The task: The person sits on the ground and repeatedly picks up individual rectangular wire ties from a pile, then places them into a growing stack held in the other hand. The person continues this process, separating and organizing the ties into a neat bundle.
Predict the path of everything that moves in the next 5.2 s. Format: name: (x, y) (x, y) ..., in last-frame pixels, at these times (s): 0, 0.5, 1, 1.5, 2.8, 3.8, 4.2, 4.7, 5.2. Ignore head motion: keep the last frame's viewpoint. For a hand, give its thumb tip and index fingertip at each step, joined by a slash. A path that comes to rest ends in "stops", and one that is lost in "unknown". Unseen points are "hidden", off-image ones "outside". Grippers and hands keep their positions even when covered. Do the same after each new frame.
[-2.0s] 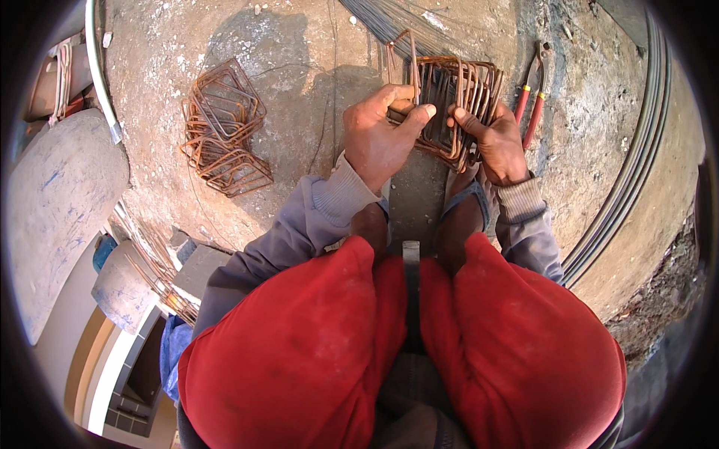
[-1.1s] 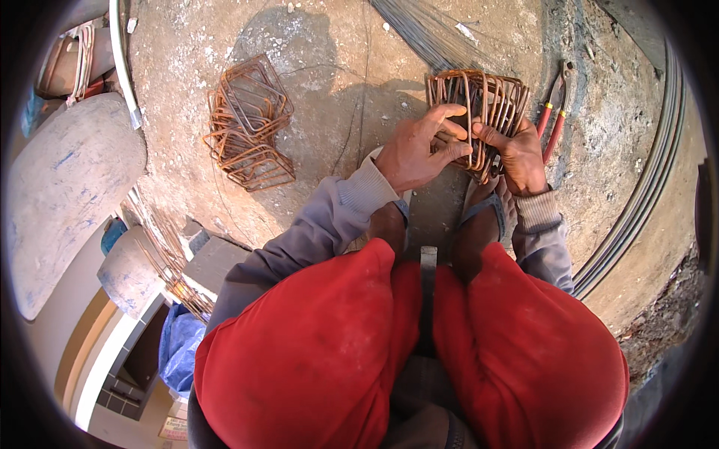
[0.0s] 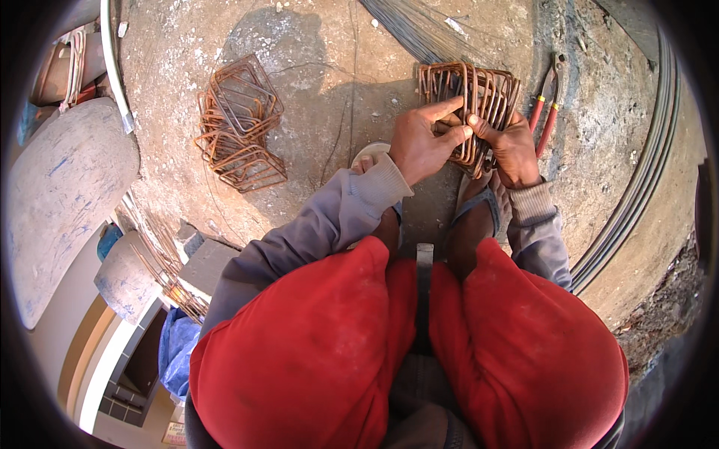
rusty rectangular wire tie: hidden hidden (243, 94) (374, 89) (406, 104) (426, 122) (469, 134) (458, 108) (409, 101)
left hand: (465, 132)/(460, 101) (314, 75)/(298, 66) (231, 97)/(218, 94) (339, 79)/(337, 65) (360, 97)/(371, 76) (419, 105)/(439, 107) (454, 114)/(470, 113) (413, 91)/(434, 72) (386, 75)/(391, 68)

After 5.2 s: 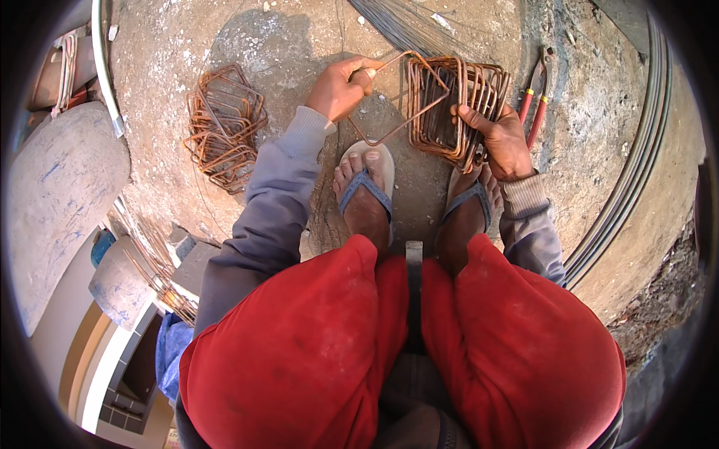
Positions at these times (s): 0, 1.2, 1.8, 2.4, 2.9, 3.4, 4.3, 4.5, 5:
rusty rectangular wire tie: (397, 98) (443, 111) (441, 113) (439, 112) (387, 126) (434, 103) hidden hidden hidden
left hand: (373, 72)/(378, 64) (437, 102)/(455, 100) (442, 110)/(448, 112) (451, 110)/(443, 106) (381, 119)/(387, 116) (447, 90)/(448, 83) (229, 91)/(212, 87) (222, 104)/(203, 101) (225, 95)/(211, 95)

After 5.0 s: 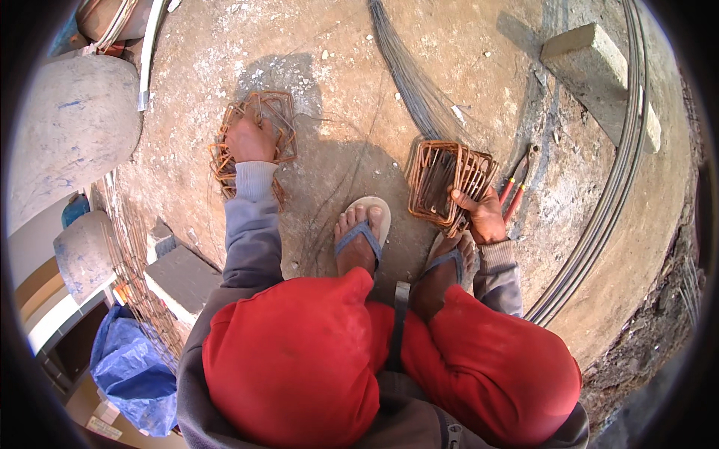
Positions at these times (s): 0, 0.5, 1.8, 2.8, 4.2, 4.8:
rusty rectangular wire tie: (265, 123) (369, 152) (389, 153) (430, 179) hidden hidden
rusty rectangular wire tie: hidden hidden hidden hidden (273, 123) (413, 167)
left hand: (265, 119)/(253, 113) (368, 144)/(364, 133) (392, 153)/(390, 148) (444, 175)/(440, 170) (274, 110)/(269, 99) (408, 163)/(416, 154)

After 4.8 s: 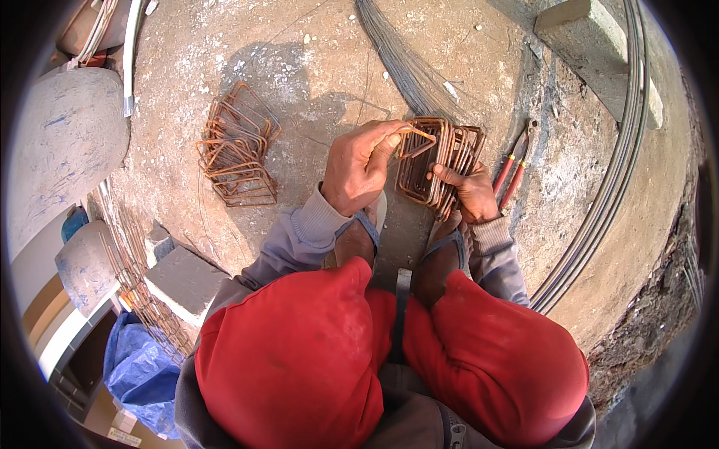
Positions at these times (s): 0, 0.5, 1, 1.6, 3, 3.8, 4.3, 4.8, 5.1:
rusty rectangular wire tie: (404, 148) (388, 164) (367, 130) (418, 143) (413, 155) (435, 149) (427, 158) hidden hidden
left hand: (398, 144)/(407, 134) (409, 119)/(428, 121) (390, 123)/(394, 107) (392, 171)/(409, 161) (411, 183)/(412, 174) (438, 178)/(432, 163) (446, 186)/(428, 164) (278, 94)/(265, 96) (256, 94)/(243, 98)

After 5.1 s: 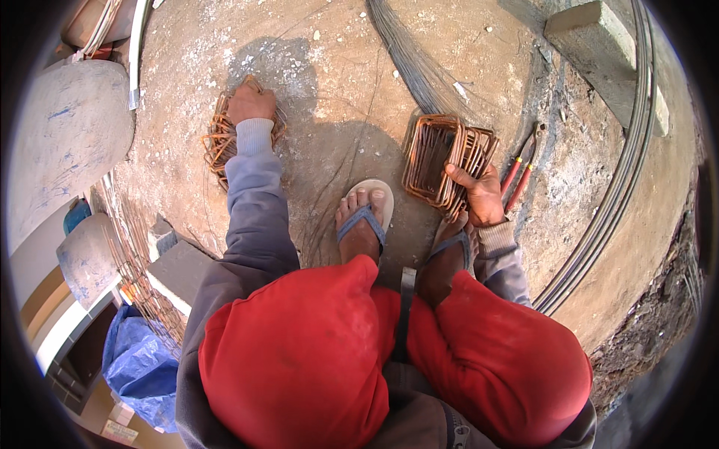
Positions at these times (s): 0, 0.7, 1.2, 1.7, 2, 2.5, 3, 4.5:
rusty rectangular wire tie: hidden (250, 113) (251, 103) (299, 96) (402, 118) (421, 135) (244, 95) (102, 145)
left hand: (266, 88)/(252, 92) (239, 111)/(226, 108) (241, 95)/(236, 94) (268, 94)/(273, 79) (397, 129)/(404, 109) (403, 136)/(412, 120) (199, 121)/(210, 66) (71, 188)/(57, 162)

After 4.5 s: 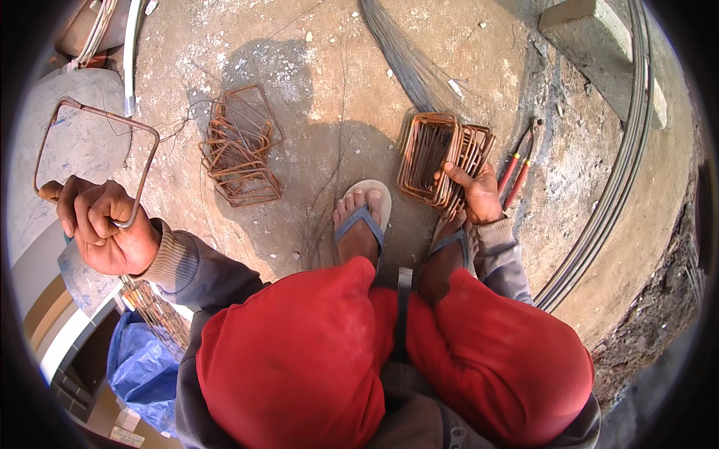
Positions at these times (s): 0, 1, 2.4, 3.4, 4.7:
rusty rectangular wire tie: (97, 161) (455, 144) (369, 127) (376, 122) (410, 155)
left hand: (69, 204)/(54, 180) (369, 117)/(420, 111) (381, 152)/(379, 141) (370, 132)/(365, 111) (426, 152)/(423, 148)

